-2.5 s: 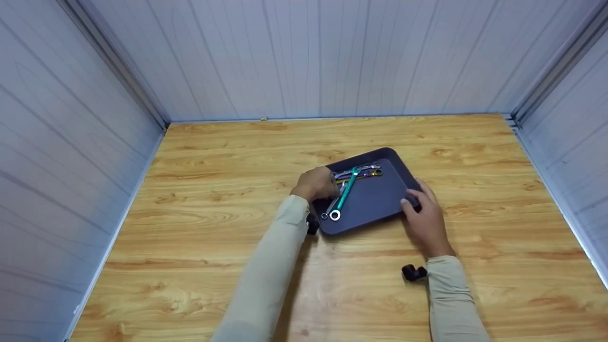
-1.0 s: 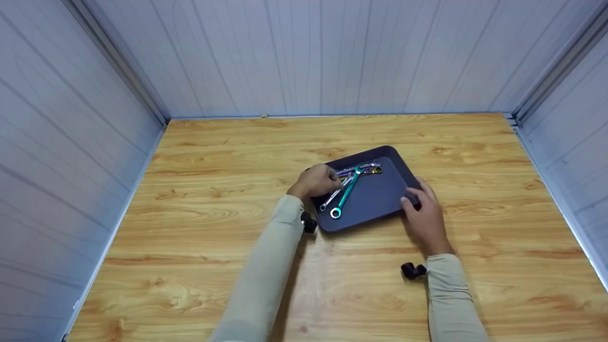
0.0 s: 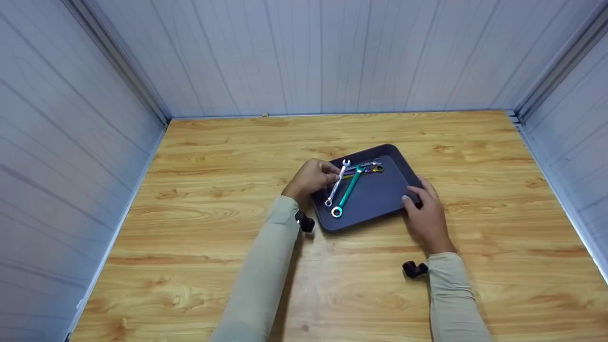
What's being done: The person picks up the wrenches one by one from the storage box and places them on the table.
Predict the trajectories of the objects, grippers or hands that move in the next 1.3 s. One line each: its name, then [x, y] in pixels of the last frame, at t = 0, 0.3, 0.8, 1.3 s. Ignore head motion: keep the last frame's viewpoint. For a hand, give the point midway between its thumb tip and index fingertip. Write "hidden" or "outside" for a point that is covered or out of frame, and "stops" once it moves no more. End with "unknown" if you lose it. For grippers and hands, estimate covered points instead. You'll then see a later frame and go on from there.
small silver combination wrench: [337, 182] [338, 180] [334, 173] [327, 171]
left hand: [337, 175] [337, 172] [331, 164] [324, 161]

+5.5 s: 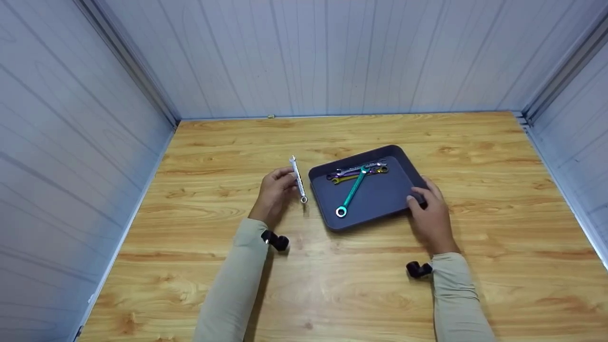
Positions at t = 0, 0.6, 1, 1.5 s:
small silver combination wrench: [298, 180] [292, 183] [288, 182] [283, 185]
left hand: [294, 171] [287, 174] [285, 174] [279, 176]

